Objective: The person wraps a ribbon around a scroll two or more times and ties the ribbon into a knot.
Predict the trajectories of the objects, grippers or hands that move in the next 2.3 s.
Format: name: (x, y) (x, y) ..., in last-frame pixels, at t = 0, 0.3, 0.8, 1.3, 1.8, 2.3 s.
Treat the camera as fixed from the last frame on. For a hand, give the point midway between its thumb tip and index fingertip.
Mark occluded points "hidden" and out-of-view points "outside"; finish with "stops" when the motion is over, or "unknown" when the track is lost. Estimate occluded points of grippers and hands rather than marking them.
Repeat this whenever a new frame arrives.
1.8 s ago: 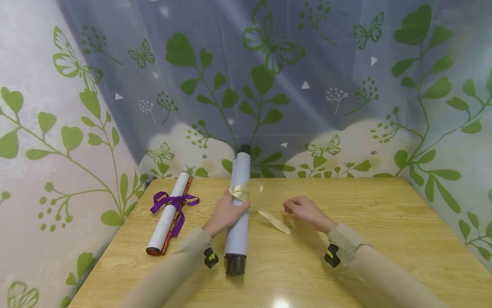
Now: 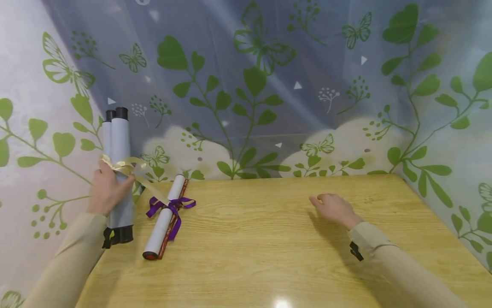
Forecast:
blue-grey scroll tied with cream ribbon: (118, 175) (112, 171) (137, 200) (143, 213) (145, 217) hidden
left hand: (127, 169) (122, 167) (144, 190) (151, 203) (152, 208) unknown

